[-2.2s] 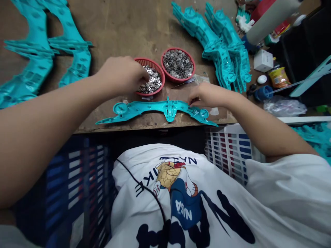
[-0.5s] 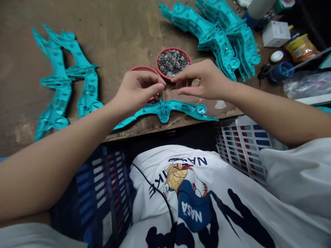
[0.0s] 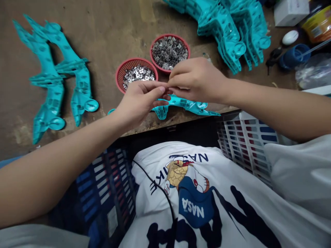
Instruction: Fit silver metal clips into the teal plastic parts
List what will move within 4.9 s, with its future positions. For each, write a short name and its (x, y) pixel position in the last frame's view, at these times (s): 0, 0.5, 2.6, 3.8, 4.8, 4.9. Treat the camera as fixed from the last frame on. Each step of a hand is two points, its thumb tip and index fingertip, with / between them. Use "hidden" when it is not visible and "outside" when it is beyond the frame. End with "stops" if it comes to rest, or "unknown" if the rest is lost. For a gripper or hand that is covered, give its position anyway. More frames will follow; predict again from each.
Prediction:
small screwdriver: (182, 73) (182, 73) (186, 83) (186, 104) (188, 78) (191, 86)
silver metal clip: (168, 89) (179, 94) hidden hidden hidden hidden
left hand: (168, 90)/(173, 93) (169, 121)/(177, 109) (167, 116)/(177, 105) (167, 115)/(179, 98) (165, 114)/(176, 100) (165, 114)/(176, 102)
right hand: (168, 86)/(165, 89) (178, 99)/(180, 97) (187, 89)/(187, 88) (191, 106)/(191, 108) (190, 88)/(186, 83) (195, 87)/(196, 85)

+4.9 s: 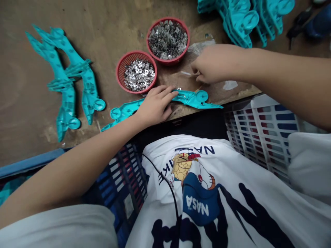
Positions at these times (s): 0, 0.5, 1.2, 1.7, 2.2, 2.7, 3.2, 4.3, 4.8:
teal plastic part: (160, 99) (164, 103) (146, 101) (132, 84) (103, 73) (77, 70) (64, 57) (81, 64) (93, 69)
left hand: (168, 108)/(179, 94) (174, 106)/(177, 99) (159, 82)/(163, 88) (123, 53)/(132, 63) (131, 61)/(140, 49) (125, 60)/(140, 51) (141, 62)/(153, 42) (147, 81)/(164, 73) (149, 86)/(164, 78)
right hand: (198, 76)/(199, 73) (189, 107)/(184, 96) (175, 93)/(171, 78) (162, 65)/(164, 63) (156, 54)/(166, 48) (155, 72)/(154, 59) (165, 72)/(154, 42) (171, 78)/(164, 81) (169, 83)/(168, 83)

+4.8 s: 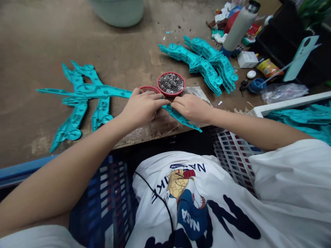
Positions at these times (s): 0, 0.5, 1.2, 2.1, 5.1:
teal plastic part: (122, 93) (121, 92) (175, 61) hidden (185, 78)
teal plastic part: (77, 101) (77, 101) (77, 101) (77, 101) (162, 124)
left hand: (157, 108)/(169, 104) (158, 102)/(169, 98) (160, 111)/(162, 95) (150, 107)/(156, 97) (162, 135)/(165, 128)
right hand: (173, 107)/(170, 108) (174, 119)/(162, 95) (184, 89)/(186, 88) unknown

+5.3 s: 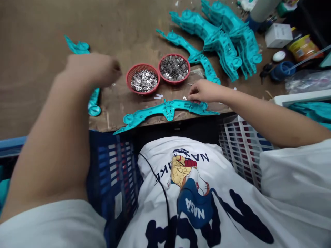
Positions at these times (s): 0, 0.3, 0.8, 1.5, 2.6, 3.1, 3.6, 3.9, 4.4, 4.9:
silver metal clip: hidden hidden hidden hidden (179, 74) (191, 85) (185, 103) (185, 104) (184, 104) hidden
right hand: (189, 98)/(188, 101) (189, 101)/(187, 102) (186, 104)/(188, 104) (188, 105)/(186, 105) (177, 84)/(171, 76) (190, 87)/(187, 87) (183, 105)/(184, 104) (182, 104)/(184, 105) (185, 105)/(181, 108) (186, 106)/(183, 107)

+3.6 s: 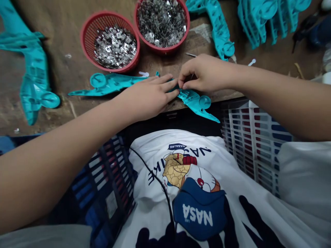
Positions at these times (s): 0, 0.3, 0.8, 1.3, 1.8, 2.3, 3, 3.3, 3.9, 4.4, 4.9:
small screwdriver: (195, 56) (195, 56) (195, 56) (195, 56) (195, 56) (195, 56) (195, 56) (195, 56) (195, 56) (199, 58) (185, 86)
left hand: (171, 104)/(182, 95) (171, 104)/(183, 96) (170, 105)/(184, 96) (170, 105)/(184, 94) (170, 107)/(185, 93) (168, 106)/(184, 91) (168, 105)/(183, 91) (168, 104)/(184, 90) (168, 102)/(182, 90) (169, 94)/(174, 94) (164, 91)/(166, 85)
right hand: (178, 89)/(180, 87) (176, 88)/(179, 89) (180, 89)/(176, 92) (182, 89)/(178, 92) (182, 88)/(178, 90) (185, 87)/(181, 90) (185, 85)/(180, 85) (185, 86)/(180, 89) (186, 87)/(178, 87) (209, 57)/(205, 59) (189, 85)/(183, 87)

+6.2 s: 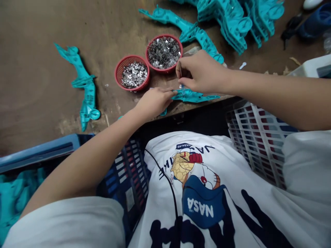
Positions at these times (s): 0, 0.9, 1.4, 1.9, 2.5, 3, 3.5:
teal plastic part: (161, 101) (161, 102) (162, 105) (164, 105) (162, 109) outside (206, 0)
teal plastic part: (84, 82) (84, 82) (84, 82) (84, 82) (84, 82) (49, 59) outside
small screwdriver: (181, 71) (179, 71) (183, 79) (180, 54) stops
left hand: (169, 100)/(178, 95) (170, 101)/(176, 96) (170, 97)/(173, 97) (171, 96)/(172, 98) (139, 77)/(141, 79) unknown
right hand: (180, 83)/(175, 82) (182, 81)/(175, 81) (183, 84)/(181, 86) (187, 98)/(184, 102) (187, 103)/(179, 94) (218, 26)/(223, 15) (196, 52)/(201, 42)

